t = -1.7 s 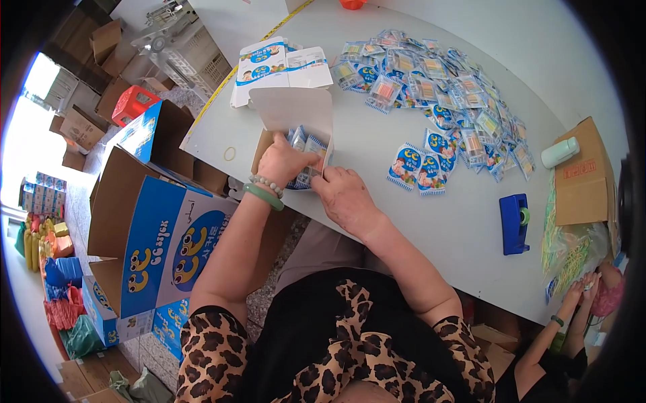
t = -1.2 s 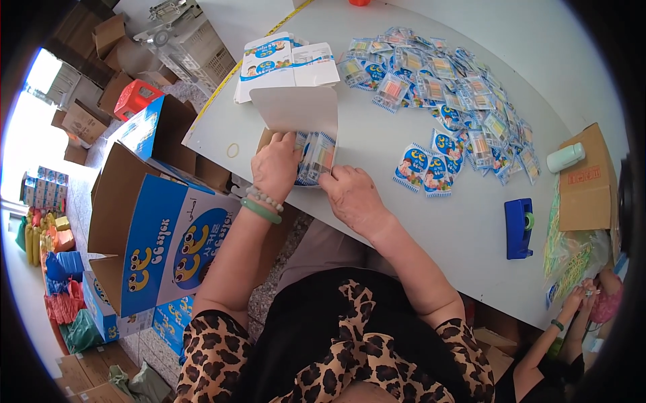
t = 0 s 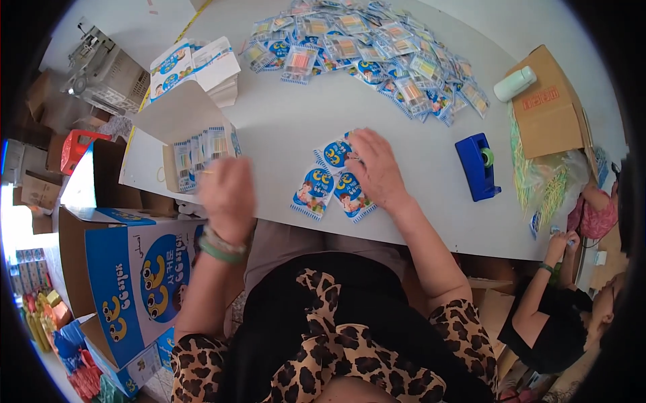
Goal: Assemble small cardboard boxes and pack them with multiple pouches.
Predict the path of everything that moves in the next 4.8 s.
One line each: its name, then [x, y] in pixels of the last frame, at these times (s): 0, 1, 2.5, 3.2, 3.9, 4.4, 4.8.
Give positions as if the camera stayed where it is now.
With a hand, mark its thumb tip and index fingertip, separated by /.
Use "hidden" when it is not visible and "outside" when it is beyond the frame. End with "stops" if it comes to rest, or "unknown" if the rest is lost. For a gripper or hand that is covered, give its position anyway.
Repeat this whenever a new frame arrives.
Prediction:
stack of blue candy pouches: [314, 191] [305, 196] [303, 195] [289, 181] [299, 191] [291, 182] [287, 178]
clear-backed pink candy pouch: hidden hidden hidden hidden hidden [400, 155] [398, 173]
left hand: [243, 172]/[246, 164] [306, 187]/[309, 181] [294, 179]/[300, 175] [292, 182]/[285, 169] [303, 189]/[294, 176] [297, 179]/[289, 166] [290, 173]/[283, 162]
right hand: [348, 169]/[347, 142] [315, 197]/[322, 192] [339, 172]/[348, 168] [277, 77]/[287, 66] [274, 84]/[274, 68] [342, 158]/[336, 137] [396, 168]/[407, 151]

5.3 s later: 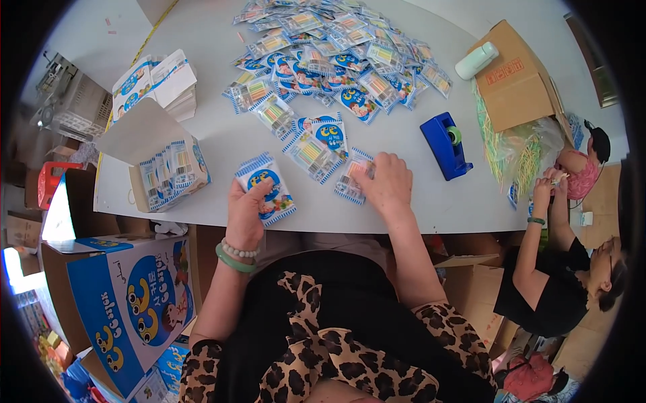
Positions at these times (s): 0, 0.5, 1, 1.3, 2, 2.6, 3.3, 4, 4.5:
stack of blue candy pouches: [265, 188] [271, 191] [276, 192] [271, 189] [263, 187] [266, 188] [251, 181] [247, 190] [242, 192]
clear-backed pink candy pouch: [355, 176] [370, 179] [308, 147] [307, 156] [263, 185] [266, 186] hidden hidden hidden
blue candy pouch: [330, 135] [330, 135] [330, 135] [330, 135] [329, 138] [318, 131] [257, 176] [245, 193] [242, 193]
clear-backed green candy pouch: [275, 115] [275, 115] [275, 115] [275, 115] [275, 115] [275, 115] [275, 115] [302, 150] [319, 172]
left hand: [268, 180]/[262, 171] [274, 184]/[269, 172] [278, 184]/[272, 173] [274, 180]/[265, 170] [264, 176]/[263, 168] [266, 178]/[265, 169] [258, 173]/[256, 163] [249, 181]/[248, 171] [243, 179]/[243, 170]
right hand: [360, 172]/[376, 167] [374, 176]/[386, 179] [318, 156]/[330, 141] [310, 171]/[320, 153] [329, 146]/[350, 139] [329, 128]/[332, 113] [263, 180]/[268, 173] [280, 155]/[284, 129] [328, 182]/[340, 175]

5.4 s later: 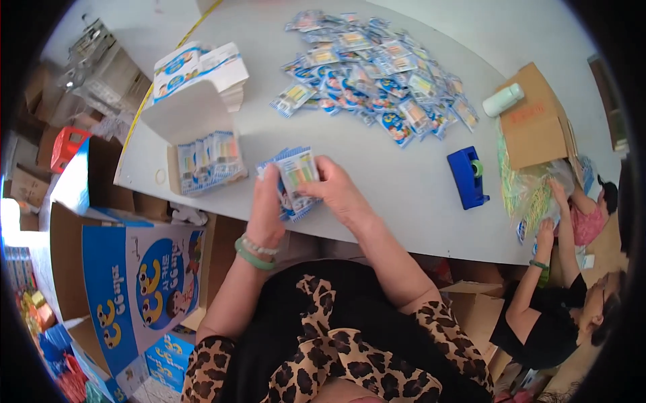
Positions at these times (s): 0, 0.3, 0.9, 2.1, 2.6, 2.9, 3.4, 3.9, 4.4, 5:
clear-backed green candy pouch: [299, 171] [280, 179] [288, 190] hidden [289, 190] [288, 190] [290, 190] [288, 195] [291, 190] [298, 186]
small bunch of blue candy pouches: hidden [399, 127] [401, 145] [380, 157] [386, 170] [375, 171] [354, 192] [288, 120] [342, 164] [348, 177]
left hand: [284, 171]/[290, 162] [291, 182]/[289, 169] [290, 184]/[289, 171] unknown
right hand: [301, 188]/[301, 169] [291, 198]/[297, 182] [362, 171]/[370, 150] [380, 166]/[391, 163] [383, 176]/[385, 165] [381, 182]/[385, 163] [364, 198]/[364, 175] [304, 128]/[300, 118] [348, 175]/[352, 153] [351, 190]/[353, 166]

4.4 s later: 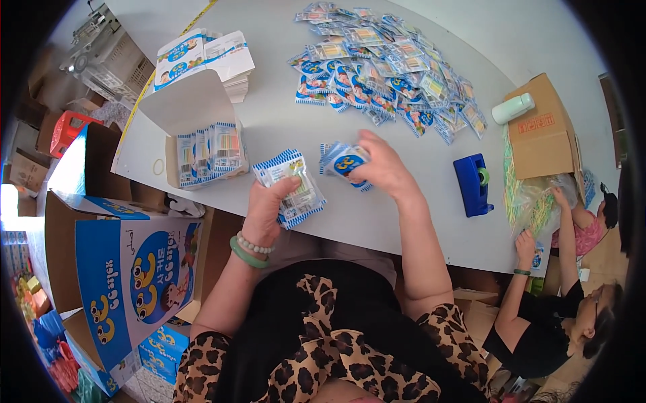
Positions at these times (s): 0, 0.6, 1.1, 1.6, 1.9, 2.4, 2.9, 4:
stack of blue candy pouches: [290, 188] [294, 184] [299, 187] [296, 187] [225, 164] [209, 141] [218, 144] [207, 142]
small bunch of blue candy pouches: [346, 164] [352, 177] [321, 190] [303, 190] [229, 165] [212, 140] [223, 141] hidden
left hand: [296, 181]/[295, 168] [307, 180]/[296, 166] [295, 171]/[292, 164] [311, 193]/[291, 161] [239, 166]/[235, 140] [215, 135]/[196, 130] [220, 134]/[174, 123] [234, 151]/[234, 133]
right hand: [351, 175]/[356, 152] [353, 191]/[357, 166] [319, 198]/[314, 179] [296, 201]/[302, 175] [240, 196]/[233, 146] [280, 158]/[275, 149] [294, 173]/[288, 167] [294, 175]/[290, 171]

